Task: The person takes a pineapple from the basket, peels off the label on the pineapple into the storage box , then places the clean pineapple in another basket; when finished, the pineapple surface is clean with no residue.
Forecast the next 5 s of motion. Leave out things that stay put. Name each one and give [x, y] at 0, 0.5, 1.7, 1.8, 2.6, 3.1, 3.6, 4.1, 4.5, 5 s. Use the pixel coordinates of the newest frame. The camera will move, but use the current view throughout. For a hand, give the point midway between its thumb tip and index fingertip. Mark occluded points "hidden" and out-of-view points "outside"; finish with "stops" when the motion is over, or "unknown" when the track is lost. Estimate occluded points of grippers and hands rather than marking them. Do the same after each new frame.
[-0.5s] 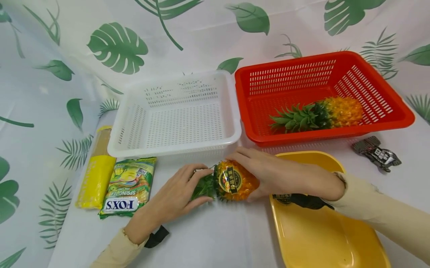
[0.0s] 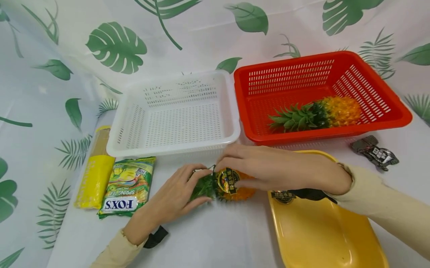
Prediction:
round black and gold label: [228, 181] [223, 186] [283, 189] [290, 188] [315, 196] stops
yellow plastic tub: [324, 218] [324, 218] [324, 218] [324, 218] [324, 218] [324, 218] [321, 210] [317, 201] stops
right hand: [235, 180] [229, 189] [287, 187] [294, 186] [313, 196] [306, 186] [298, 173] [298, 170] [289, 180] [244, 177]

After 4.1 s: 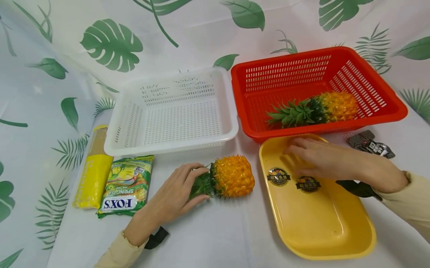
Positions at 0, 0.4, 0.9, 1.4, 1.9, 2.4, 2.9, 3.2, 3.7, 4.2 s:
small pineapple: [224, 178] [224, 178] [225, 180] [224, 184] [223, 184] [232, 175] [305, 100] [310, 75] [307, 63] [300, 72]
left hand: [217, 181] [217, 181] [217, 183] [216, 187] [218, 189] [216, 189] [237, 162] [263, 148] [265, 127] [265, 122]
right hand: [295, 166] [287, 176] [242, 174] [236, 180] [236, 182] [249, 174] [323, 106] [333, 80] [332, 64] [322, 74]

